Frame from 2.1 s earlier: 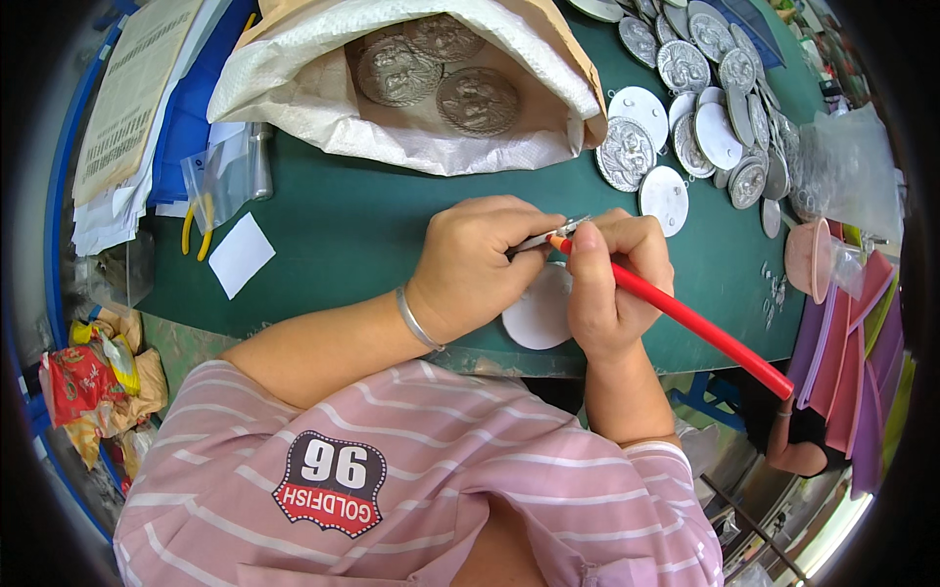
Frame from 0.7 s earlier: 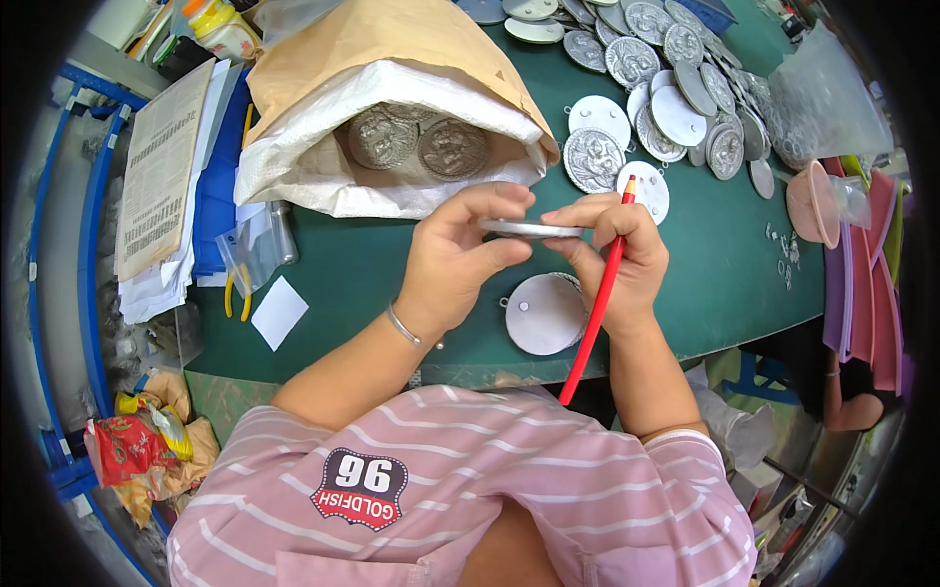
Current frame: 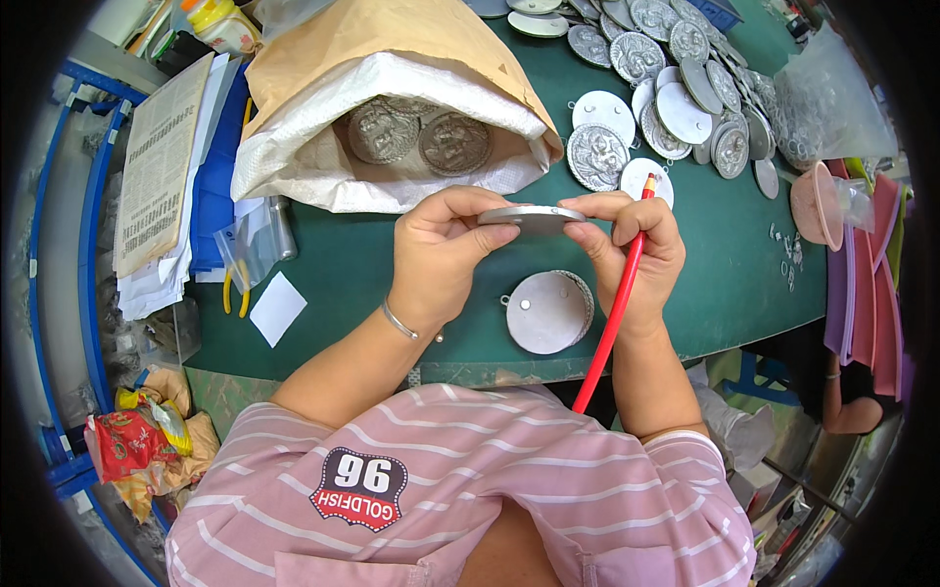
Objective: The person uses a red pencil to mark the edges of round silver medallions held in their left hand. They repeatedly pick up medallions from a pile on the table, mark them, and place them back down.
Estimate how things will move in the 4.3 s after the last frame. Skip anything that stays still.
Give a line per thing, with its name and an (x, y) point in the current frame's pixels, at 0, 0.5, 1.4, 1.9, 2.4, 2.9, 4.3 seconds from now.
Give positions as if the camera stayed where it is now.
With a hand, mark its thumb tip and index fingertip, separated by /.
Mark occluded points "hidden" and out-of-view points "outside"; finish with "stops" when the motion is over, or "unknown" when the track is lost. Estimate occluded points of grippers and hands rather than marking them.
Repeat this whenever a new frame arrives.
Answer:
red pencil: (618, 299) (587, 297) (673, 269) (616, 302) (672, 269) (674, 279) (694, 251)
round silver medallion: (532, 216) (529, 231) (557, 196) (531, 196) (559, 210) (561, 209) (491, 222)
left hand: (511, 232)/(504, 206) (524, 244)/(519, 211) (491, 195)/(522, 203) (464, 179)/(521, 181) (506, 206)/(530, 209) (507, 208)/(533, 212) (497, 226)/(500, 159)
right hand: (569, 225)/(617, 236) (551, 240)/(597, 245) (608, 189)/(633, 206) (574, 215)/(609, 238) (606, 190)/(634, 207) (614, 191)/(642, 213) (638, 187)/(626, 182)

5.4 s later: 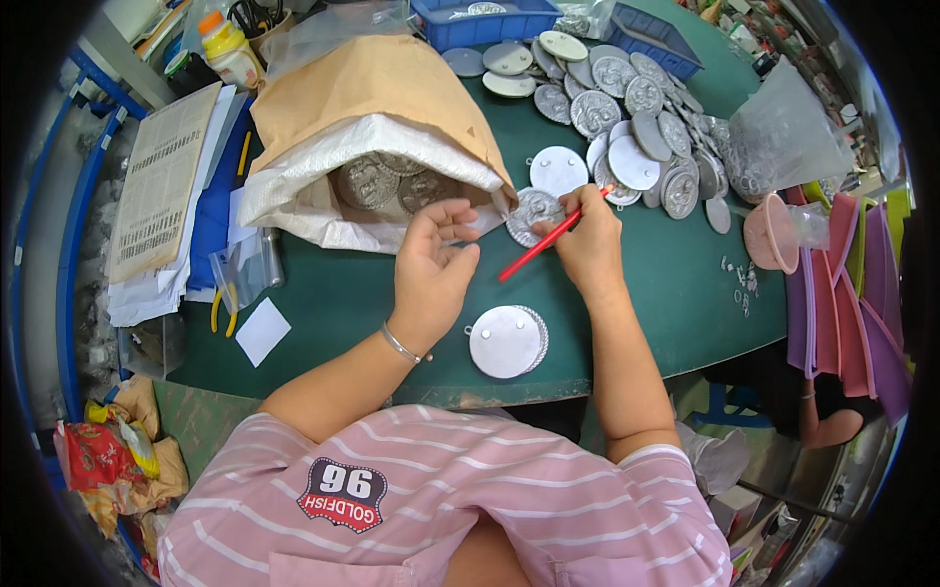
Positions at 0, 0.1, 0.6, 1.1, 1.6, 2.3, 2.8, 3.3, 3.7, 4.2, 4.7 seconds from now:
red pencil: (554, 235) (548, 229) (599, 255) (607, 284) (578, 285) (632, 267) (617, 294) (622, 292) (627, 290) (611, 300) (616, 302)
round silver medallion: (535, 217) (532, 220) (546, 228) (519, 264) (513, 255) (511, 270) (509, 274) (510, 277) (511, 274) (513, 273) (515, 267)
left hand: (477, 252)/(466, 204) (478, 254)/(474, 216) (508, 272)/(485, 215) (503, 264)/(504, 241) (495, 270)/(490, 247) (503, 283)/(500, 268) (498, 283)/(502, 269) (500, 286)/(504, 270) (502, 284)/(503, 269) (504, 281)/(506, 269) (508, 279)/(508, 263)
right hand: (535, 227)/(576, 212) (533, 232)/(573, 214) (572, 216)/(610, 220) (566, 226)/(592, 234) (545, 251)/(586, 247) (585, 221)/(585, 207) (553, 251)/(567, 275) (560, 251)/(571, 273) (577, 248)/(577, 271) (550, 258)/(559, 273) (564, 258)/(570, 274)

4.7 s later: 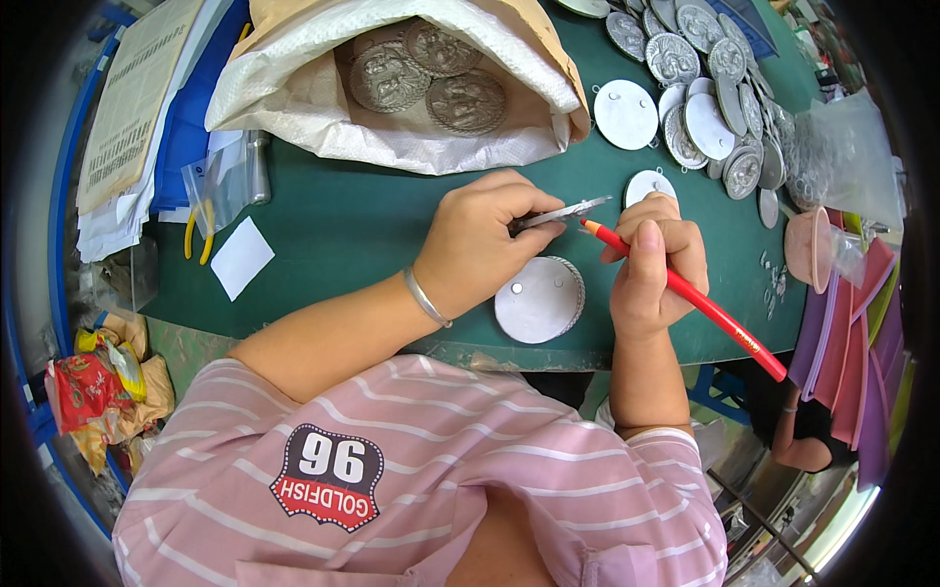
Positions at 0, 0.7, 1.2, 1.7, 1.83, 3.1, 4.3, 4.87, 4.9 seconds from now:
red pencil: (686, 292) (658, 306) (685, 272) (618, 279) (643, 285) (675, 262) (673, 255) (689, 264) (690, 272)
round silver medallion: (564, 213) (563, 225) (567, 206) (546, 221) (566, 219) (589, 184) (588, 187) (556, 187) (558, 188)
left hand: (552, 226)/(557, 207) (545, 232)/(557, 212) (551, 223)/(551, 199) (545, 225)/(553, 187) (559, 232)/(553, 178) (531, 183)/(540, 153) (540, 196)/(545, 146) (555, 217)/(560, 184) (555, 217)/(560, 184)
right hand: (636, 222)/(638, 242) (595, 227)/(608, 247) (667, 201)/(673, 188) (564, 228)/(597, 237) (594, 220)/(640, 234) (624, 198)/(667, 204) (631, 175)/(656, 188) (671, 186)/(668, 156) (674, 194)/(670, 156)

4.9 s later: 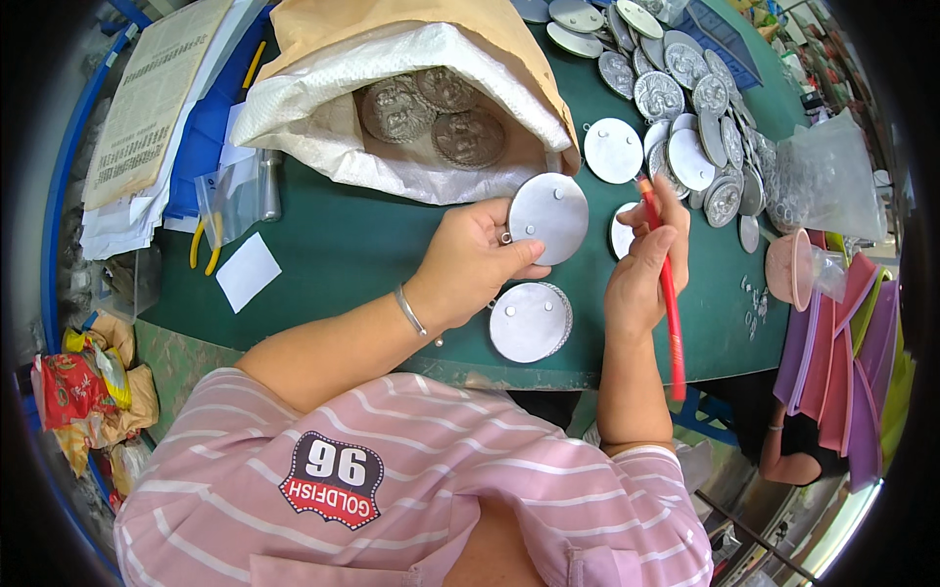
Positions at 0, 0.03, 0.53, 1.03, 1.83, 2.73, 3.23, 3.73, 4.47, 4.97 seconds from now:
red pencil: (668, 288) (669, 295) (616, 306) (667, 292) (684, 321) (660, 315) (626, 300) (607, 297) (609, 289) (614, 292)
round silver medallion: (548, 219) (549, 220) (559, 230) (557, 232) (478, 176) hidden hidden hidden hidden hidden
round silver medallion: (626, 230) (626, 230) (626, 230) (626, 230) (626, 230) (581, 242) (557, 243) (551, 249) (556, 238) (540, 243)
left hand: (546, 246)/(552, 216) (546, 246)/(551, 216) (555, 262)/(562, 241) (549, 258)/(557, 226) (474, 128)/(513, 134) (557, 265)/(559, 219) (537, 253)/(545, 231) (539, 258)/(542, 235) stops
right hand: (652, 218)/(650, 191) (654, 225)/(652, 190) (542, 256)/(572, 255) (617, 219)/(626, 231) (672, 245)/(671, 255) (620, 250)/(657, 269) (586, 249)/(629, 263) (568, 256)/(615, 270) (575, 246)/(616, 251) (603, 232)/(617, 229)

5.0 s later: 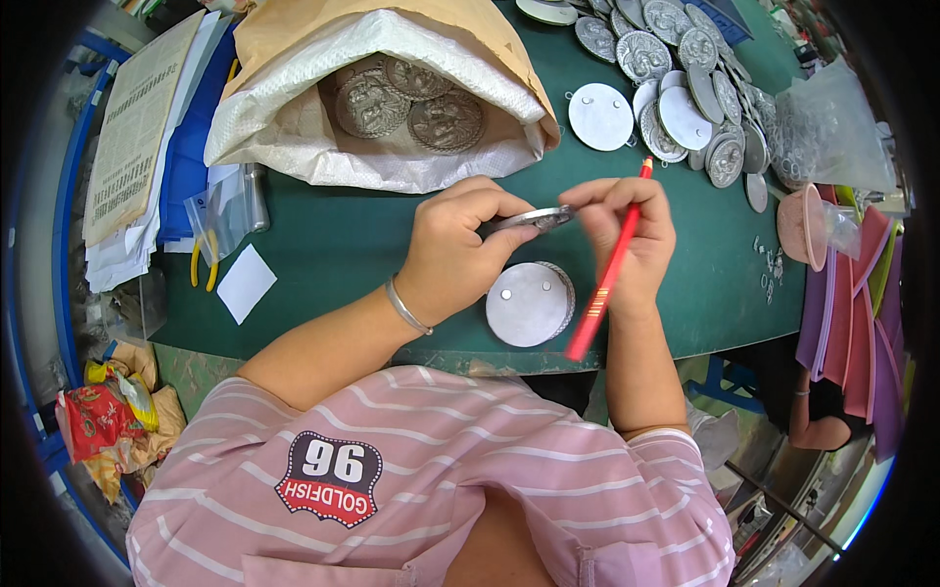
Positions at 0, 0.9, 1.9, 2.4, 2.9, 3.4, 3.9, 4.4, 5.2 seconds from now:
red pencil: (613, 264) (626, 290) (638, 284) (632, 296) (641, 300) (625, 307) (618, 275) (636, 281) (639, 273)
round silver medallion: (530, 220) (523, 220) (525, 219) (536, 223) (538, 220) (543, 227) (551, 215) (562, 223) (537, 218)
right hand: (593, 202)/(609, 197) (572, 220)/(582, 223) (592, 216)/(592, 225) (579, 235)/(585, 240) (584, 240)/(593, 246) (561, 245)/(569, 245) (570, 221)/(604, 219) (579, 224)/(623, 222) (572, 231)/(615, 228)

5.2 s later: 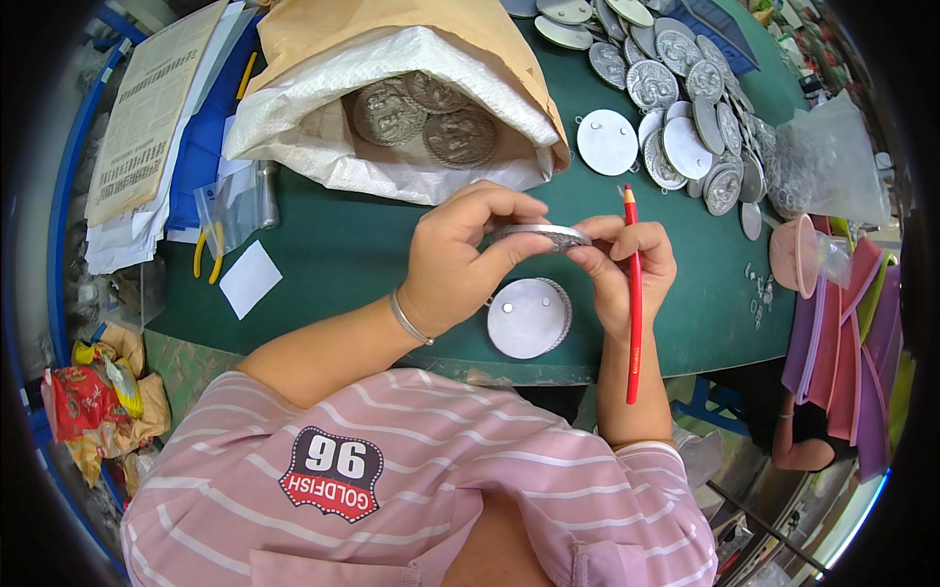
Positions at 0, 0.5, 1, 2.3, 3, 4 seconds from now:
red pencil: (634, 293) (635, 305) (665, 284) (634, 279) (604, 168) (589, 290)
round silver medallion: (540, 236) (560, 232) (584, 217) (550, 220) hidden hidden
round silver medallion: (607, 142) (607, 142) (607, 142) (607, 142) (608, 126) (539, 233)
left hand: (535, 245)/(538, 221) (530, 241)/(533, 211) (518, 211)/(545, 202) (508, 192)/(542, 197) (480, 150)/(487, 136) (523, 244)/(532, 223)
right hand: (574, 250)/(614, 250) (588, 242)/(630, 255) (614, 234)/(654, 238) (629, 204)/(632, 196) (610, 147)/(631, 137) (557, 237)/(602, 242)

